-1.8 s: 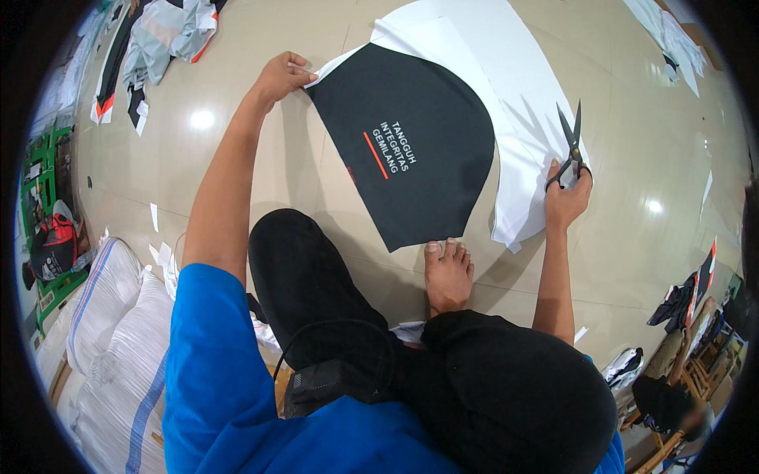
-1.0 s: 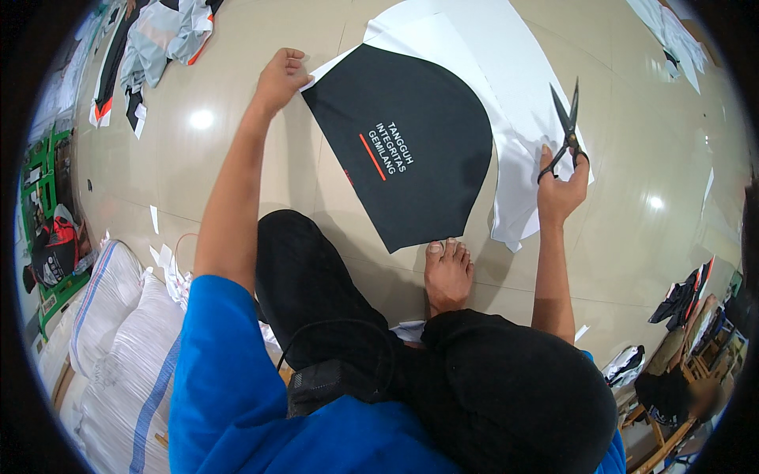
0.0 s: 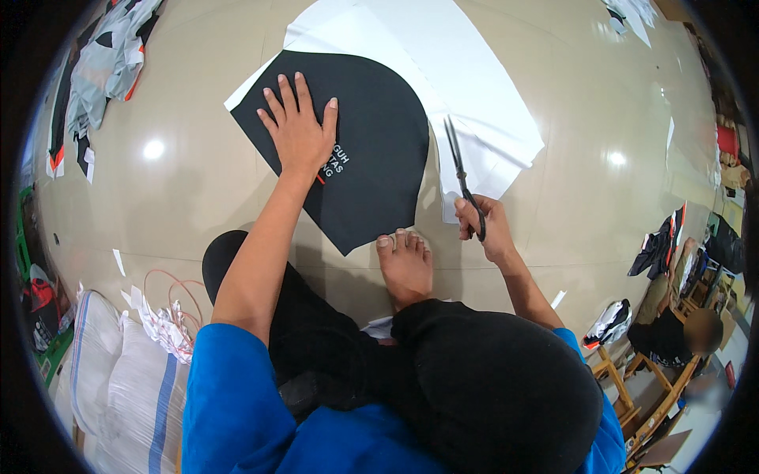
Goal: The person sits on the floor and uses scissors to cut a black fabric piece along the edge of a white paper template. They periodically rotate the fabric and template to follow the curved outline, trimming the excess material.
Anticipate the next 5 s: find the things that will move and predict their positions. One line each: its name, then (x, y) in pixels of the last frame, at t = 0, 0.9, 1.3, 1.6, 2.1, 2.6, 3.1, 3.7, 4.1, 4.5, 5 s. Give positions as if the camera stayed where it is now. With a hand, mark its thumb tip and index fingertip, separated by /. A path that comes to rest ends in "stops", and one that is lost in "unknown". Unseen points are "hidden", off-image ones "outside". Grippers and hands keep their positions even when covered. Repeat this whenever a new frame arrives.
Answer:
black scissors: (463, 180) (440, 173) (442, 169) (442, 167) (443, 166) (451, 183) (458, 237) (463, 229) (458, 218) (469, 215) (459, 215)
right hand: (456, 200)/(460, 217) (433, 196)/(439, 211) (431, 191)/(440, 207) (432, 188)/(439, 204) (433, 189)/(441, 205) (442, 208)/(450, 216) (450, 249)/(458, 255) (449, 255)/(456, 265) (449, 247)/(458, 254) (457, 243)/(466, 249) (451, 242)/(458, 249)

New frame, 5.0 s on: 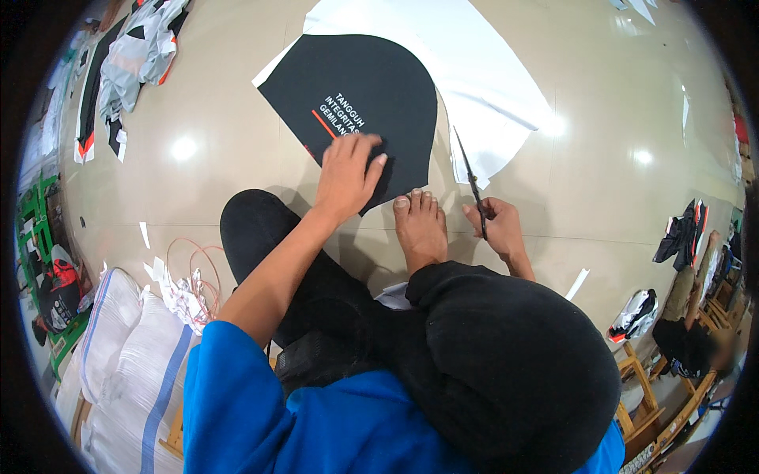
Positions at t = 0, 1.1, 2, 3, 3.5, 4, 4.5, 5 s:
black scissors: (472, 180) (452, 130) (451, 123) (452, 110) (453, 110) (454, 104) stops
left hand: (385, 162)/(375, 142) (358, 109)/(324, 87) (357, 109)/(325, 86) unknown
right hand: (465, 206)/(473, 216) (445, 150)/(455, 168) (443, 144)/(452, 160) (447, 132)/(460, 147) (450, 135)/(461, 148) (452, 129)/(466, 143) (450, 124)/(464, 137) (455, 127)/(472, 139)

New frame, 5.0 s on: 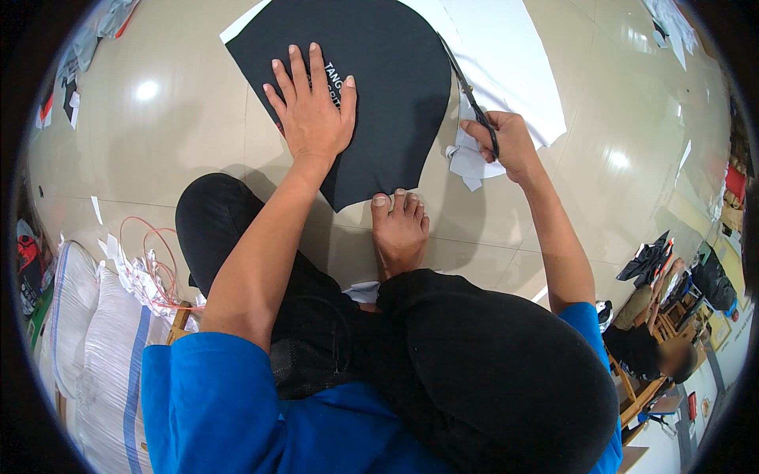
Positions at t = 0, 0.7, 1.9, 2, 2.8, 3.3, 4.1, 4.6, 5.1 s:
black scissors: (470, 92) (465, 78) (465, 80) (465, 80) (471, 75) (466, 59) (466, 56) (462, 44) (457, 39)
right hand: (461, 124)/(476, 140) (460, 109)/(474, 126) (463, 110)/(477, 125) (462, 111)/(478, 126) (470, 108)/(493, 121) (464, 88)/(486, 102) (472, 92)/(490, 101) (467, 75)/(490, 87) (468, 72)/(487, 82)

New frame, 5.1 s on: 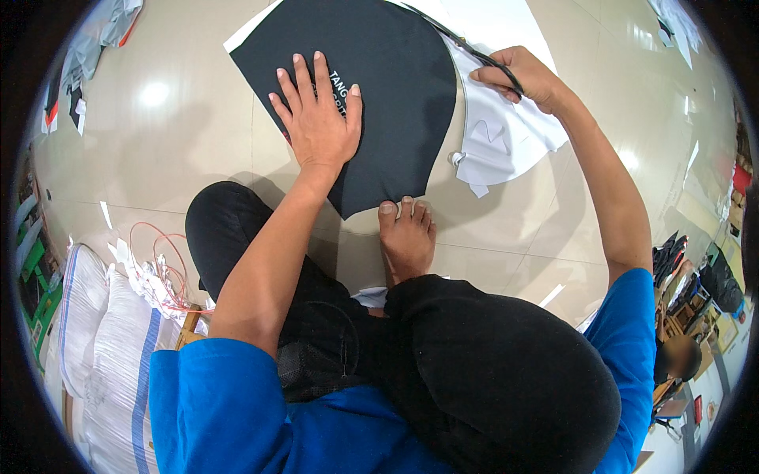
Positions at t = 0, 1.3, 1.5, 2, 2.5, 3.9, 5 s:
black scissors: (463, 44) (454, 33) (456, 29) (457, 29) (443, 18) (435, 12) (427, 9)
right hand: (474, 77)/(493, 87) (468, 65)/(489, 71) (471, 64)/(488, 67) (472, 62)/(494, 66) (456, 49)/(483, 54) (451, 45)/(474, 45) (446, 39)/(474, 41)

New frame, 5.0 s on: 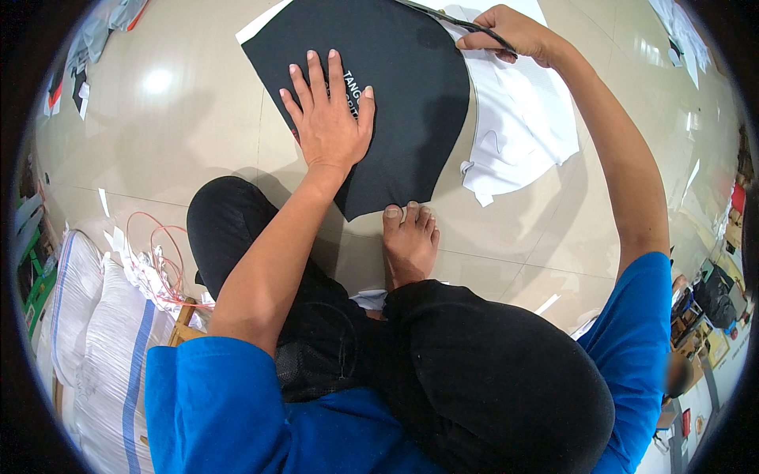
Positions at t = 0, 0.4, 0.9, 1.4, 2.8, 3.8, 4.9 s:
black scissors: (445, 15) (447, 16) (439, 11) (437, 9) (432, 8) (414, 4) (397, 2)
right hand: (461, 47)/(489, 51) (465, 47)/(490, 49) (453, 41)/(482, 45) (452, 40)/(479, 40) (447, 38)/(472, 37) (427, 31)/(455, 31) (405, 31)/(437, 34)

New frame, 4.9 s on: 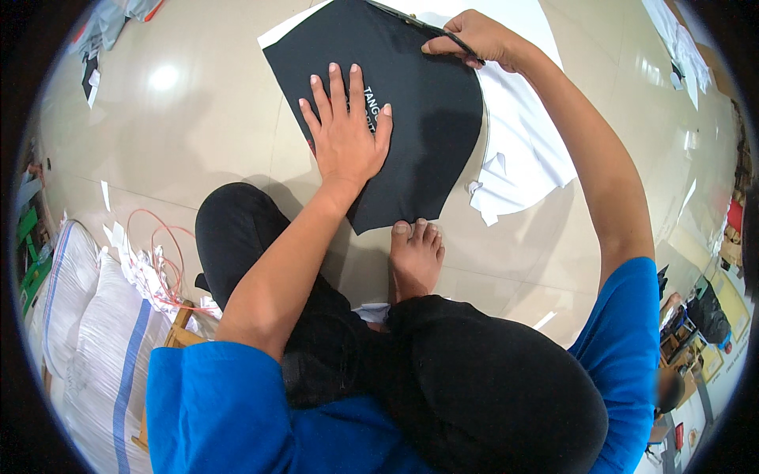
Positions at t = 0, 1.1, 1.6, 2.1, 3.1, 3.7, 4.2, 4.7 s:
black scissors: (416, 21) (409, 18) (409, 22) (401, 19) (401, 3) (502, 10) (487, 291) (514, 187)
large white sheet: (516, 101) (516, 101) (516, 101) (516, 101) (516, 101) (520, 114) (505, 294) (486, 312)
right hand: (422, 51)/(452, 55) (416, 49)/(445, 54) (417, 54)/(442, 55) (408, 49)/(433, 53) (408, 31)/(432, 36) (505, 46)/(523, 36) (425, 241)/(433, 232) (488, 208)/(507, 211)

